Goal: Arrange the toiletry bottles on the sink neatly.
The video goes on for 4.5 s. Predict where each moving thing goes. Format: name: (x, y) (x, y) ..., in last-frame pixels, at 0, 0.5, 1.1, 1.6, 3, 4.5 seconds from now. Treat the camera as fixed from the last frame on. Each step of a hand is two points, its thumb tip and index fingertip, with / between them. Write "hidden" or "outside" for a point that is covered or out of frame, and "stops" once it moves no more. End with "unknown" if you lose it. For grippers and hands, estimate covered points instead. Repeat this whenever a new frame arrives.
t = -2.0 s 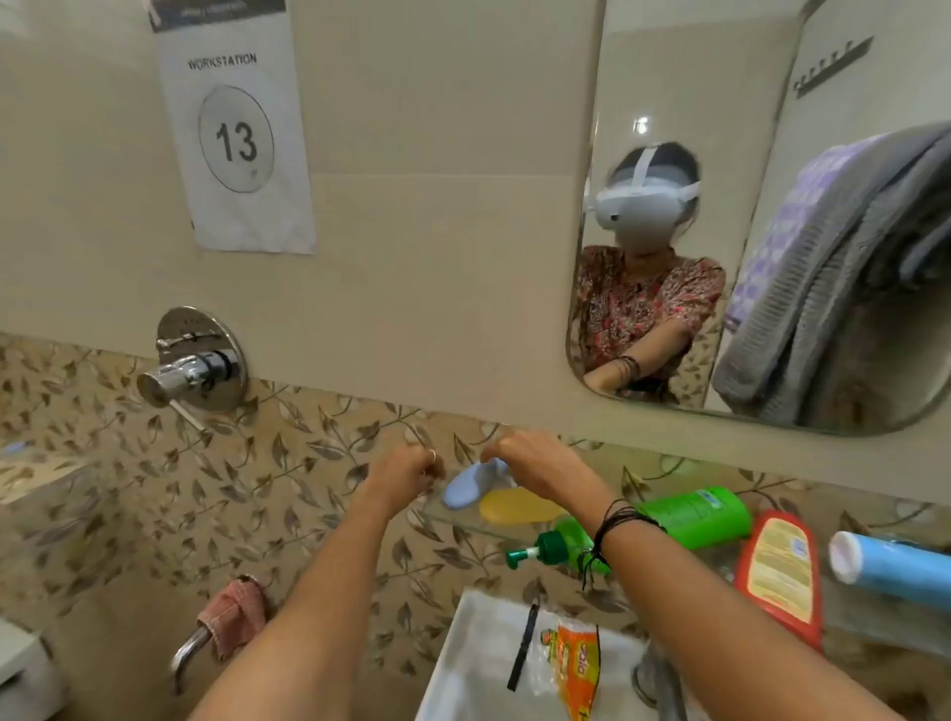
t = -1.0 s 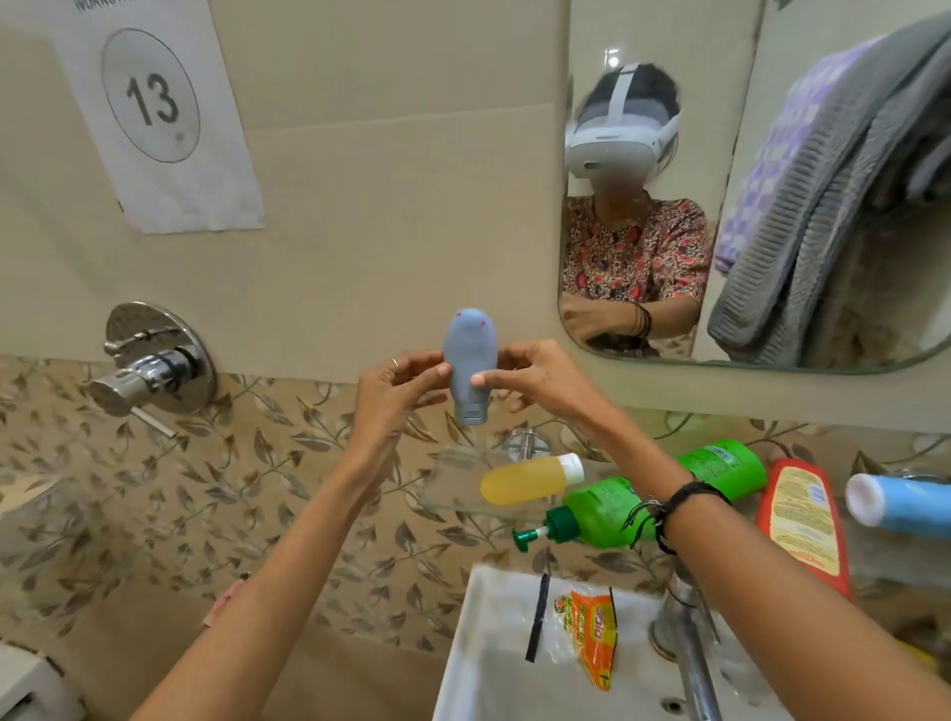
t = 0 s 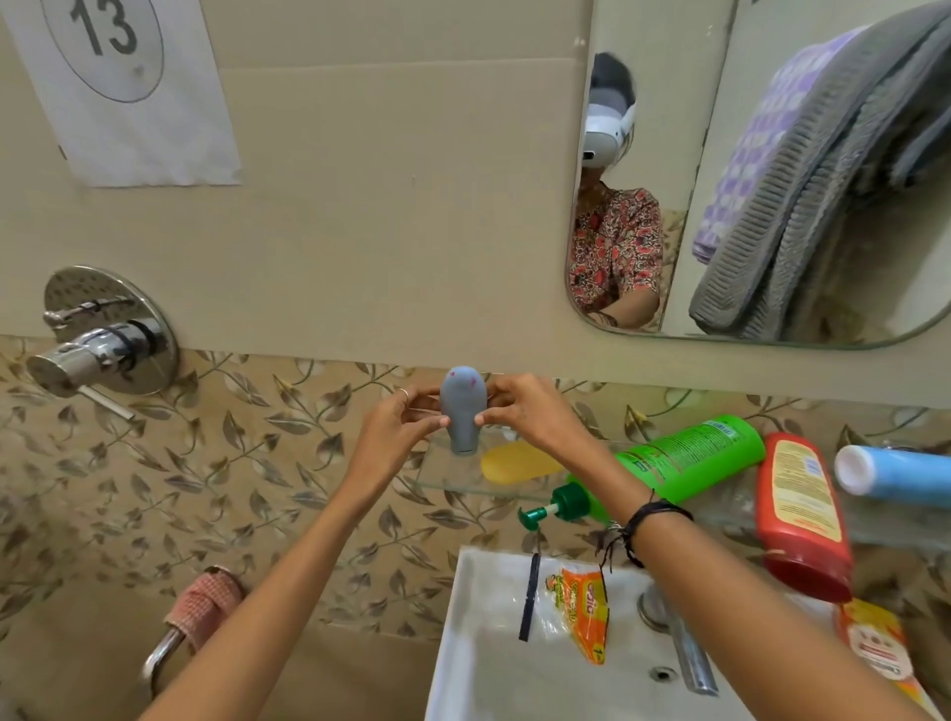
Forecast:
small yellow squeeze bottle: (519, 462) (528, 458) (538, 454) (552, 360) (532, 417) (532, 417)
green pump shampoo bottle: (661, 467) (661, 467) (661, 467) (661, 467) (646, 478) (684, 383)
left hand: (446, 420)/(446, 389) (518, 430)/(529, 422) (528, 420)/(532, 420) (526, 362)/(527, 333) (579, 454)/(587, 450) (676, 333)/(671, 301)
right hand: (474, 419)/(479, 407) (540, 465)/(529, 431) (570, 435)/(533, 416) (554, 378)/(537, 365) (665, 477)/(630, 426) (721, 348)/(706, 302)

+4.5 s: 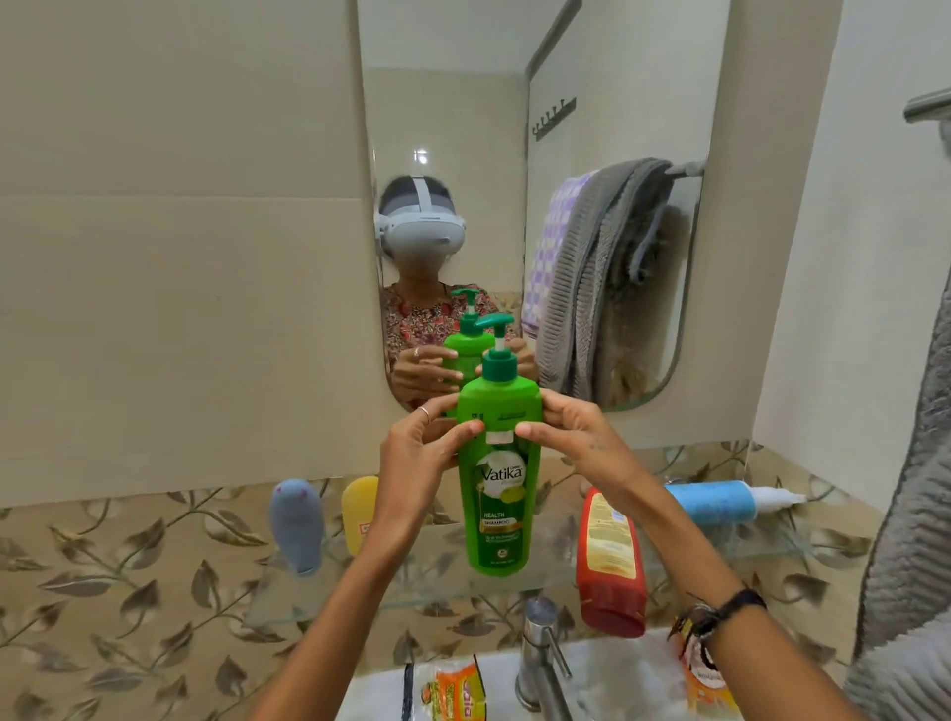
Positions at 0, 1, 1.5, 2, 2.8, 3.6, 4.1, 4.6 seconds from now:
green pump shampoo bottle: (499, 461) (474, 455) stops
red bottle: (611, 557) (611, 557) (615, 558) (615, 484) (585, 467) stops
light blue bottle with white pump: (721, 502) (721, 502) (721, 502) (721, 502) (721, 502) (716, 497) (689, 461) (661, 456)
left hand: (478, 421)/(473, 392) (503, 489)/(503, 475) (580, 584)/(608, 536) (583, 467)/(595, 442) (565, 476)/(547, 435) (684, 515)/(669, 485) (684, 498)/(677, 463) (665, 492)/(641, 447)
right hand: (516, 429)/(499, 391) (569, 466)/(558, 433) (638, 599)/(626, 538) (619, 489)/(611, 456) (603, 478)/(603, 443) (703, 530)/(703, 516) (687, 494)/(681, 472) (664, 491)/(665, 452)

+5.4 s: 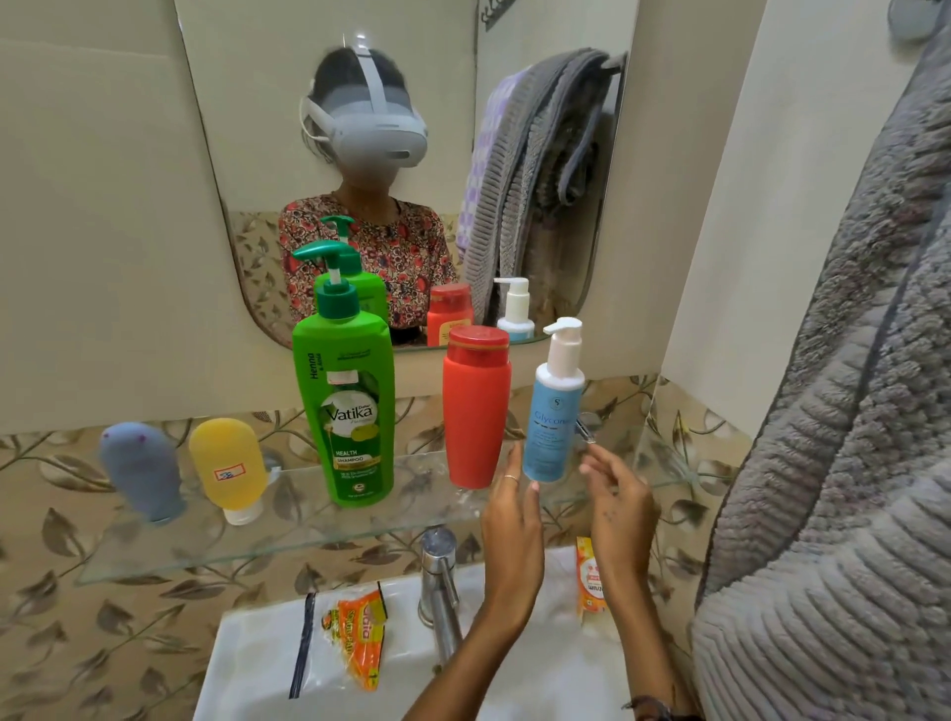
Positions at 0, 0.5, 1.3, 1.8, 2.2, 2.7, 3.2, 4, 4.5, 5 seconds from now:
small yellow squeeze bottle: (229, 468) (229, 468) (229, 468) (229, 468) (229, 468) (229, 468) (229, 468) (229, 468) (247, 460) (342, 442)
green pump shampoo bottle: (346, 395) (346, 395) (346, 395) (346, 395) (346, 395) (346, 395) (356, 393) (418, 386) stops
red bottle: (475, 406) (475, 406) (479, 403) (529, 396) (527, 395) (519, 398) stops
light blue bottle with white pump: (554, 410) (592, 399) stops
left hand: (535, 473)/(517, 430) (568, 450)/(555, 416) (475, 469)/(443, 425) (519, 460)/(503, 433) (507, 462)/(484, 424) (488, 459)/(478, 423) (358, 474)/(324, 440) (364, 486)/(330, 448) (265, 479)/(236, 452) (357, 465)/(318, 438)
right hand: (584, 465)/(592, 440) (581, 450)/(598, 425) (480, 466)/(494, 437) (534, 453)/(541, 435) (522, 452)/(543, 431) (521, 457)/(542, 438) (361, 479)/(385, 438) (405, 473)/(410, 451) (259, 486)/(268, 452) (351, 470)/(363, 436)

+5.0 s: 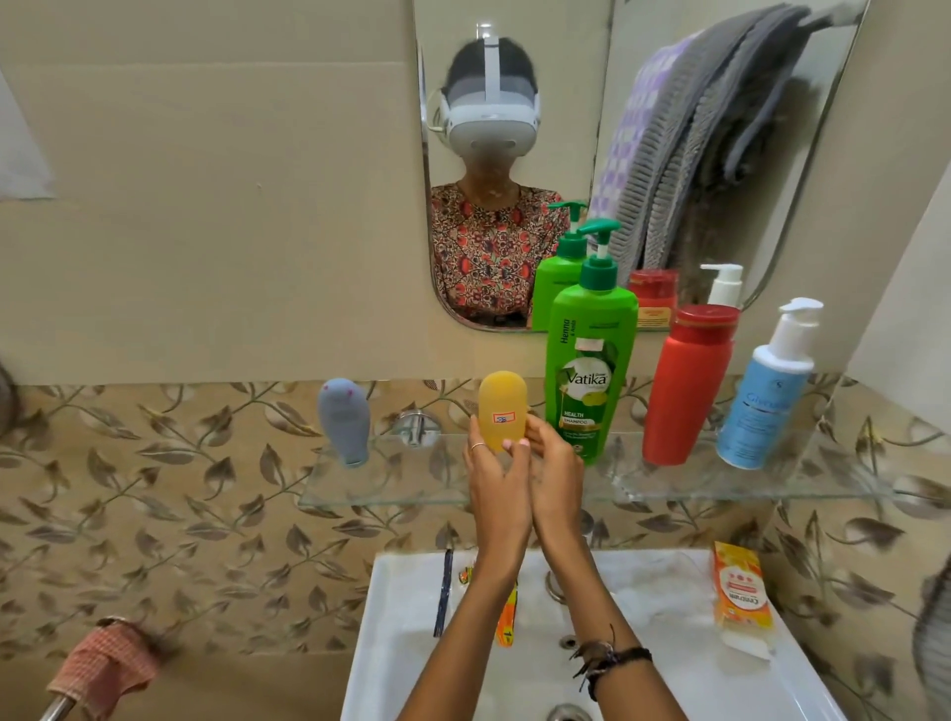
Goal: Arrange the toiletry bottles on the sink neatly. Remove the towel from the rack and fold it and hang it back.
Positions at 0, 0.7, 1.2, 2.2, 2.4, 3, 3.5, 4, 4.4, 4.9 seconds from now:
small blue-grey squeeze bottle: (345, 421) (349, 415) (440, 418) stops
grey ribbed towel: (935, 632) (935, 632) (935, 632) (935, 632) (935, 632) (935, 632) outside outside outside outside
left hand: (519, 435)/(480, 407) (363, 441)/(327, 412) (454, 447)/(422, 411) (488, 514)/(501, 500) (562, 499)/(575, 490) unknown
right hand: (508, 439)/(518, 410) (373, 440)/(377, 415) (461, 442)/(456, 424) (504, 494)/(498, 478) (580, 483)/(573, 466) unknown

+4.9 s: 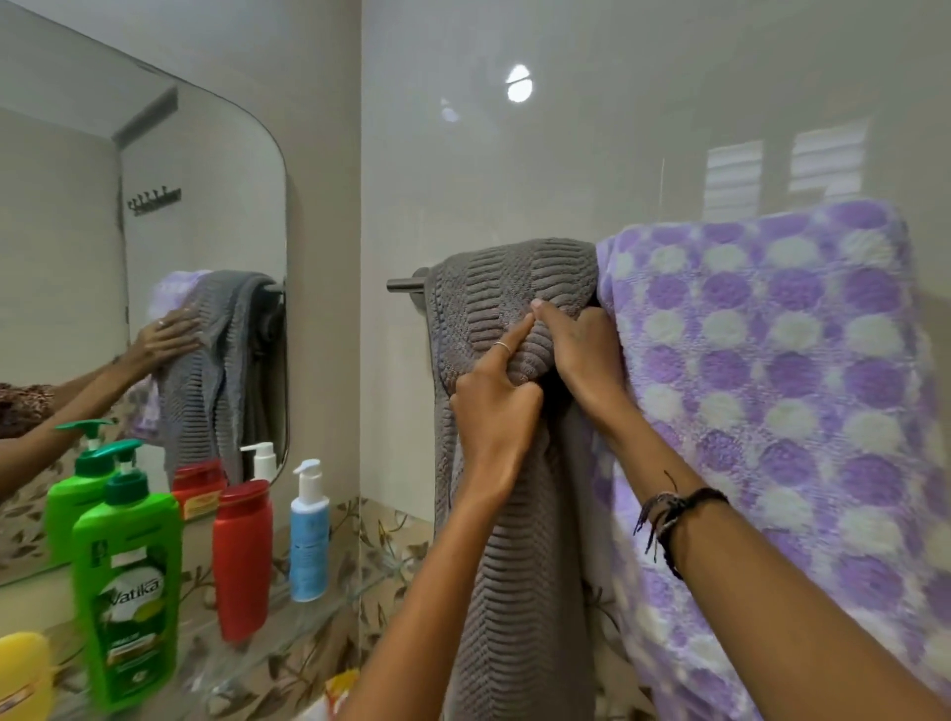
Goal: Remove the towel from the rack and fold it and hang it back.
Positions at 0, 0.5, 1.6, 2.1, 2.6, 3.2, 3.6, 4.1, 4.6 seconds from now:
grey ribbed towel: (520, 468) (516, 447) (612, 578) outside outside outside outside outside outside
left hand: (523, 391)/(530, 307) (613, 301)/(534, 235) unknown
right hand: (537, 295)/(537, 323) (547, 366)/(538, 357) (579, 498)/(594, 489) (641, 638)/(669, 652) (559, 634)/(591, 582) (587, 651)/(624, 616) (679, 615)/(658, 655) (635, 693)/(617, 698) (642, 687)/outside

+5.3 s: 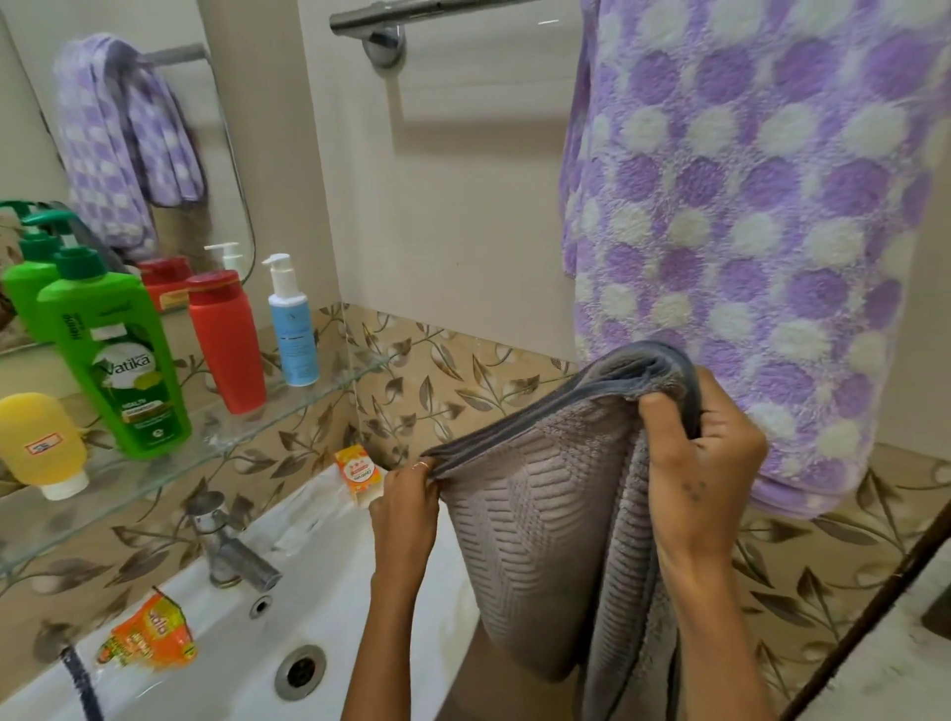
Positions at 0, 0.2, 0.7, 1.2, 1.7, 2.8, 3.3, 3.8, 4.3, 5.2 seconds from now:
grey ribbed towel: (565, 528) (562, 521) (541, 436) (488, 272) (377, 99) (453, 157) (470, 176) (456, 186) (462, 183) (442, 215)
left hand: (431, 476)/(436, 462) (399, 441)/(403, 447) (361, 299)/(374, 281) (337, 206)/(250, 26) outside outside/(425, 6) outside/(439, 46) outside/(434, 26) outside/(446, 28) (324, 68)/(362, 89)
right hand: (649, 387)/(634, 405) (661, 397)/(649, 413) (731, 270)/(706, 299) (588, 154)/outside outside outside outside/(540, 7) outside outside (481, 135)/(580, 97)

